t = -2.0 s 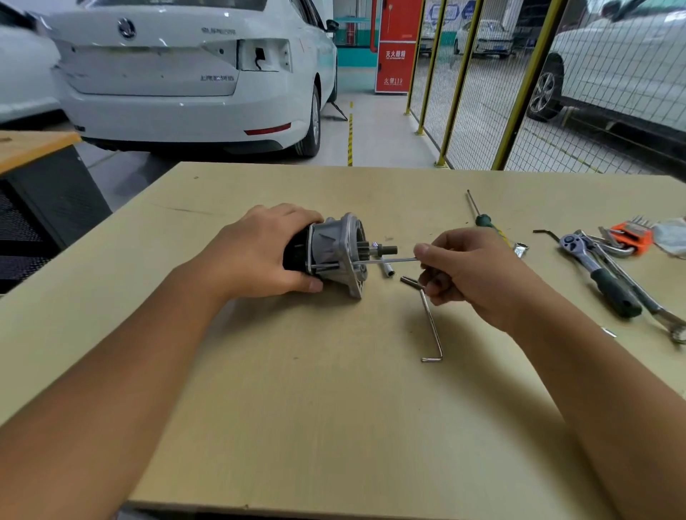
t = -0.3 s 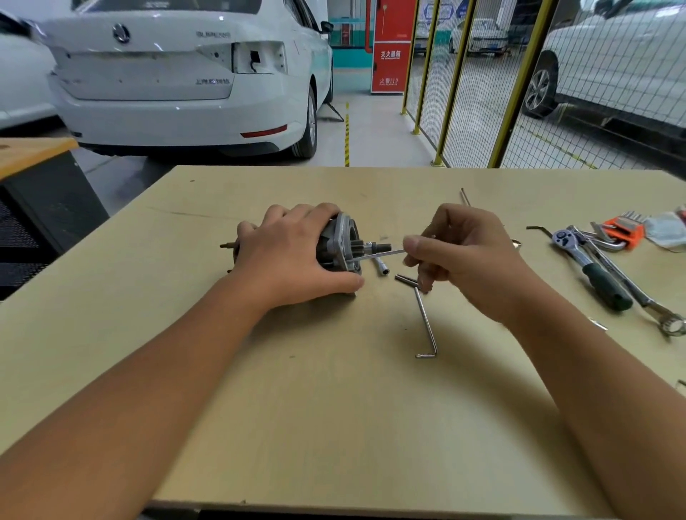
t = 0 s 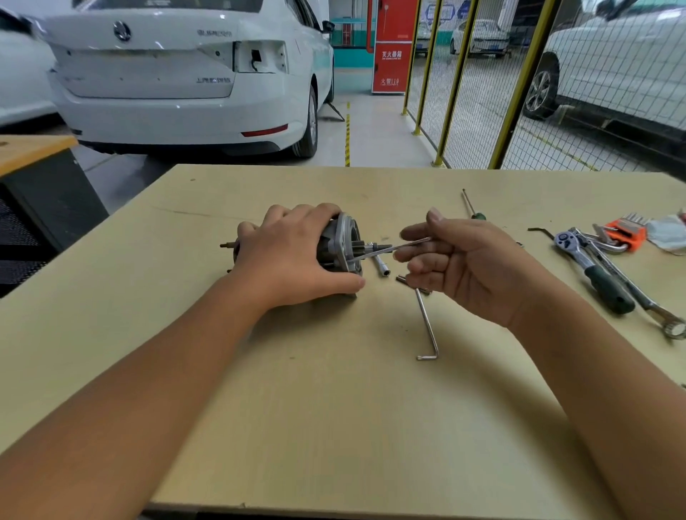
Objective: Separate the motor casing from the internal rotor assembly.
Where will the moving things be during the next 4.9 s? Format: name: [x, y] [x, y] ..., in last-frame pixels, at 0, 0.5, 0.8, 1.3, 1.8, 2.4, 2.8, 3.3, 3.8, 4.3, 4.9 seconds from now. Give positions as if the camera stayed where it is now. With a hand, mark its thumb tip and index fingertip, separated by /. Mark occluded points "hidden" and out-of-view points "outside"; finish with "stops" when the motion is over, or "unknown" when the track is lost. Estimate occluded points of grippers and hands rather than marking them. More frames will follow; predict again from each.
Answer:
left hand: [366, 279]/[341, 216] [365, 275]/[336, 210] [365, 277]/[338, 210] [365, 276]/[336, 208] [365, 276]/[338, 209] [364, 277]/[336, 207] [366, 278]/[337, 209] [366, 279]/[336, 209] [364, 278]/[339, 210] [363, 280]/[338, 212] [321, 285]/[324, 224]
right hand: [429, 211]/[405, 237] [427, 257]/[428, 270] [414, 230]/[414, 257] [415, 238]/[416, 208] [411, 241]/[429, 250] [424, 227]/[432, 258] [427, 263]/[416, 269] [411, 241]/[410, 260] [444, 251]/[407, 219] [411, 262]/[404, 241] [422, 217]/[418, 263]

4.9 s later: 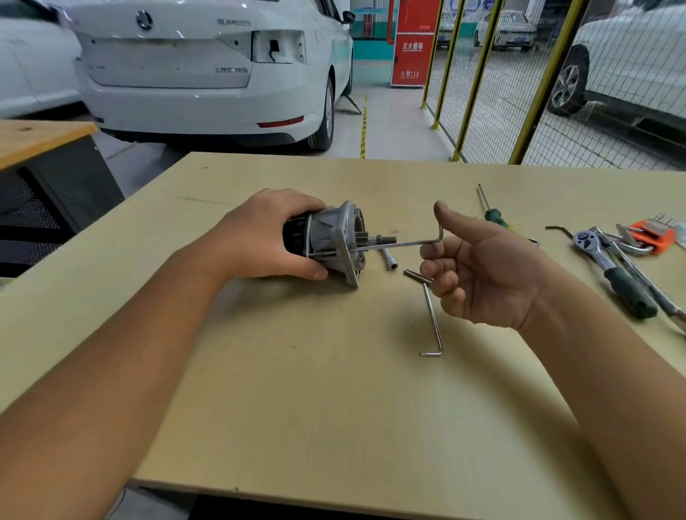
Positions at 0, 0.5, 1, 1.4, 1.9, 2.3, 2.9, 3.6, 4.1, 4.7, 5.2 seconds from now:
silver L-shaped hex key: [400, 244] [389, 248] [390, 251] [385, 248] [381, 248] [382, 249] [383, 246] [380, 245] [374, 248] stops
left hand: [326, 275]/[331, 214] [325, 271]/[330, 210] [329, 257]/[332, 210] [329, 257]/[332, 208] [329, 259]/[333, 209] [329, 256]/[333, 208] [328, 258]/[332, 209] [327, 259]/[332, 209] [328, 259]/[332, 209] [328, 259]/[331, 208] [322, 266]/[331, 210]
right hand: [432, 209]/[426, 256] [395, 249]/[401, 275] [399, 250]/[401, 255] [402, 246]/[396, 244] [392, 244]/[392, 242] [389, 252]/[393, 250] [389, 247]/[393, 241] [389, 242]/[394, 236] [385, 242]/[390, 243] [383, 241]/[388, 247] [372, 248]/[381, 250]

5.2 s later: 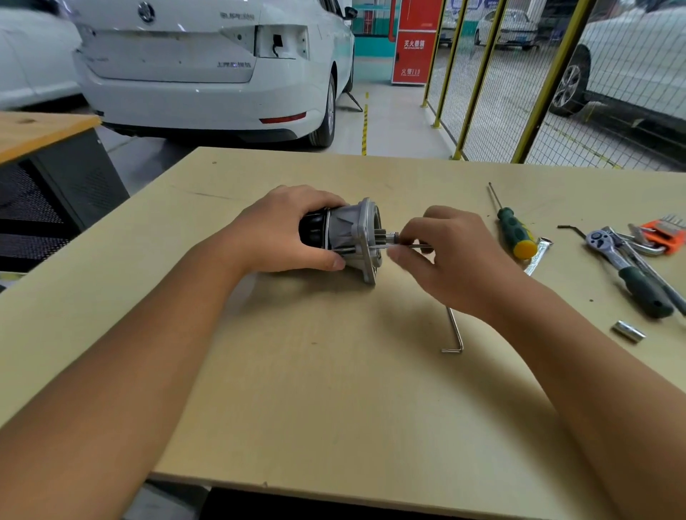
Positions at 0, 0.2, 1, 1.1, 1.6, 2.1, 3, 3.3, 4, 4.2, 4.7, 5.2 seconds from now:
silver L-shaped hex key: [394, 246] [390, 247] [395, 250] [396, 245] [392, 247] [384, 234] [388, 233] [389, 232] [386, 230] [385, 233] [391, 231] [385, 232]
black and silver starter motor: [333, 233] [334, 233] [333, 232] [333, 231] [334, 231] [334, 221] stops
left hand: [342, 263]/[349, 207] [343, 262]/[348, 206] [343, 258]/[348, 206] [344, 255]/[347, 205] [345, 254]/[349, 206] [344, 242]/[347, 197] [347, 238]/[346, 192] [344, 228]/[341, 190] [355, 243]/[345, 192] [354, 243]/[346, 193] [354, 244]/[343, 194] [349, 224]/[344, 192]
right hand: [392, 245]/[399, 247] [404, 245]/[407, 251] [396, 247]/[401, 243] [394, 246]/[403, 242] [400, 245]/[401, 246] [395, 222]/[395, 228] [401, 229]/[405, 232] [399, 232]/[403, 230] [398, 227]/[402, 231] [401, 228]/[404, 235] [396, 234]/[399, 230] [393, 232]/[399, 228]

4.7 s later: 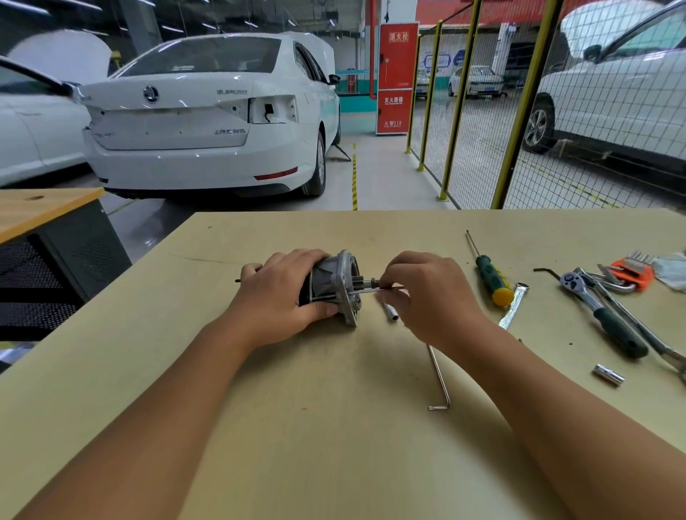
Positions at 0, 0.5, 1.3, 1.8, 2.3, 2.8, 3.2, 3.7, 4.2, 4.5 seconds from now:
left hand: [339, 305]/[327, 257] [332, 287]/[328, 255] stops
right hand: [378, 292]/[381, 288] [374, 291]/[381, 286] [374, 294]/[382, 291] [369, 287]/[375, 290] [376, 285]/[382, 291] [379, 290]/[386, 287] [372, 281]/[379, 287] [368, 290]/[374, 287] [373, 293]/[380, 292] [363, 291]/[371, 288]

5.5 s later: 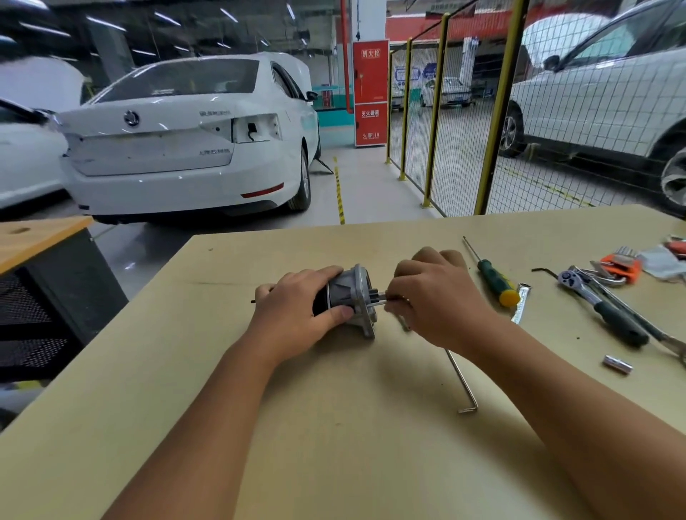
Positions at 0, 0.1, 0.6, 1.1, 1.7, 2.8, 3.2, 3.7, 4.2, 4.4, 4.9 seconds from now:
left hand: [350, 303]/[337, 264] [350, 305]/[337, 264] [352, 303]/[337, 263] [350, 303]/[337, 262] [352, 303]/[338, 263] [351, 303]/[337, 263] [353, 305]/[339, 264] [352, 306]/[338, 265] [349, 324]/[337, 266] [339, 330]/[330, 269] [343, 311]/[334, 270]

